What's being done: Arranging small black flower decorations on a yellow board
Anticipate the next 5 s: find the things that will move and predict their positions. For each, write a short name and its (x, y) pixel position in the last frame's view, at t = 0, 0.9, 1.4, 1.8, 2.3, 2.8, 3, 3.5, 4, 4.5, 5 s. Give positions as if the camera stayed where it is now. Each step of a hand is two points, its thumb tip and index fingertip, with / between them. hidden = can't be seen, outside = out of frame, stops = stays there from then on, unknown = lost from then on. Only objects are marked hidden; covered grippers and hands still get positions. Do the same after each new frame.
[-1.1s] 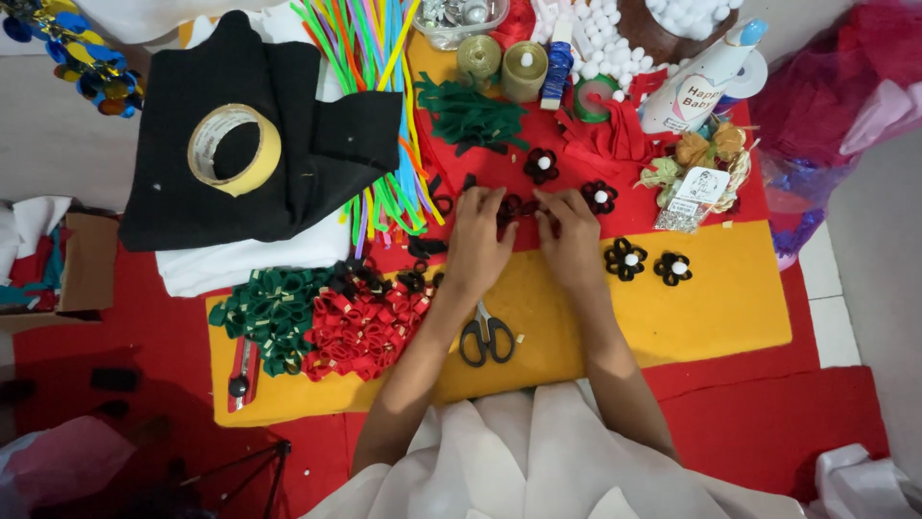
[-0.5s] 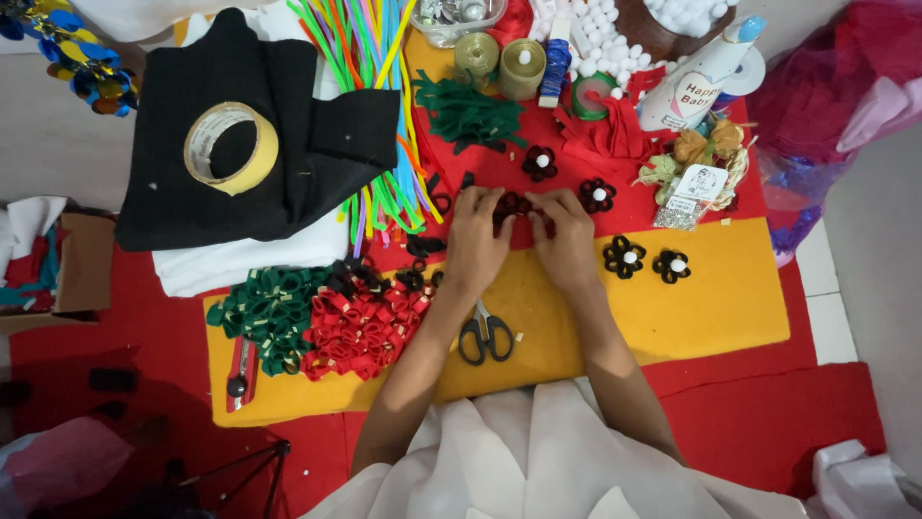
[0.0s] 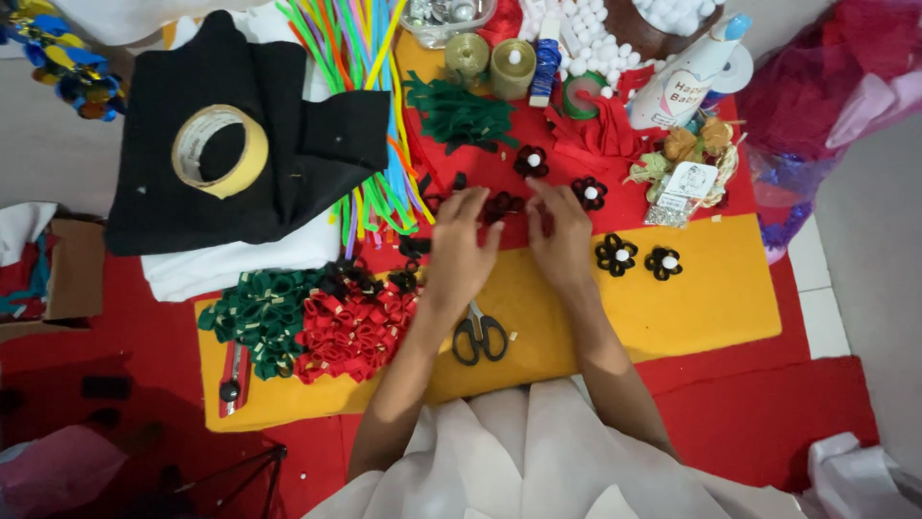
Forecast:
black felt loop petal: hidden hidden (392, 262) (448, 256) (445, 250) (490, 232) (509, 242) (501, 234) (500, 229) (499, 224) (501, 221)
left hand: (500, 226)/(489, 191) (356, 281)/(352, 268) (381, 268)/(381, 259) (432, 259)/(435, 252) (431, 254)/(437, 246) (447, 255)/(452, 245) (458, 259)/(462, 247) (488, 242)/(496, 240) (503, 236)/(498, 237) (501, 232)/(499, 238) (507, 222)/(503, 227)
right hand: (534, 208)/(527, 181) (551, 201)/(548, 185) (545, 202)/(543, 187) (467, 275)/(468, 238) (464, 267)/(470, 244) (499, 239)/(500, 233) (523, 239)/(521, 237) (522, 229)/(518, 229) (514, 220)/(514, 212) (536, 191)/(541, 183) (536, 192)/(539, 185)

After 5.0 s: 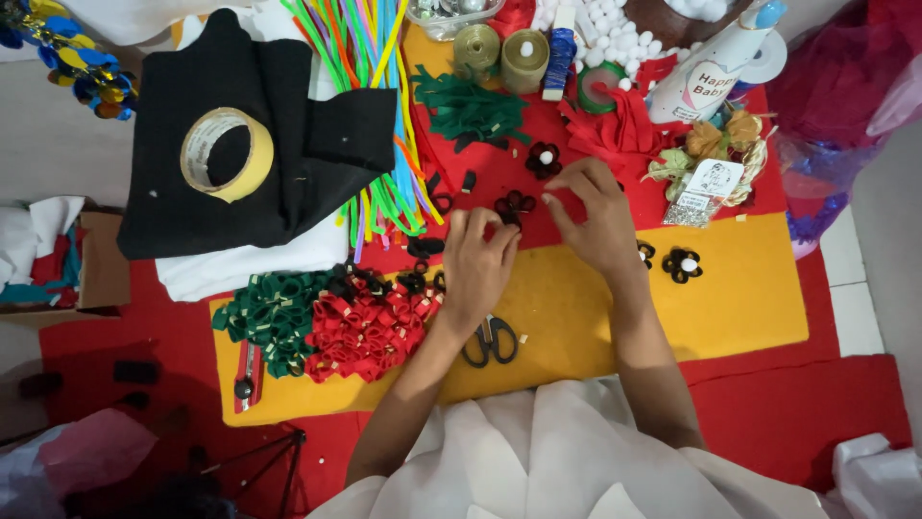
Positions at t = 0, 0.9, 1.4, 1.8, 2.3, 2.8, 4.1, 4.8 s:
black felt loop petal: hidden hidden hidden hidden (369, 295) (461, 270) (533, 221) (529, 223)
left hand: (515, 224)/(512, 229) (513, 236)/(503, 187) (512, 242)/(506, 199) (359, 287)/(363, 286) (381, 290)/(378, 292) (444, 286)/(452, 282) (499, 249)/(496, 208) (501, 243)/(499, 185)
right hand: (547, 193)/(549, 186) (538, 214)/(531, 190) (544, 212)/(534, 188) (550, 200)/(540, 184) (546, 203)/(539, 189) (488, 287)/(477, 260) (536, 225)/(542, 225) (540, 228)/(544, 222)

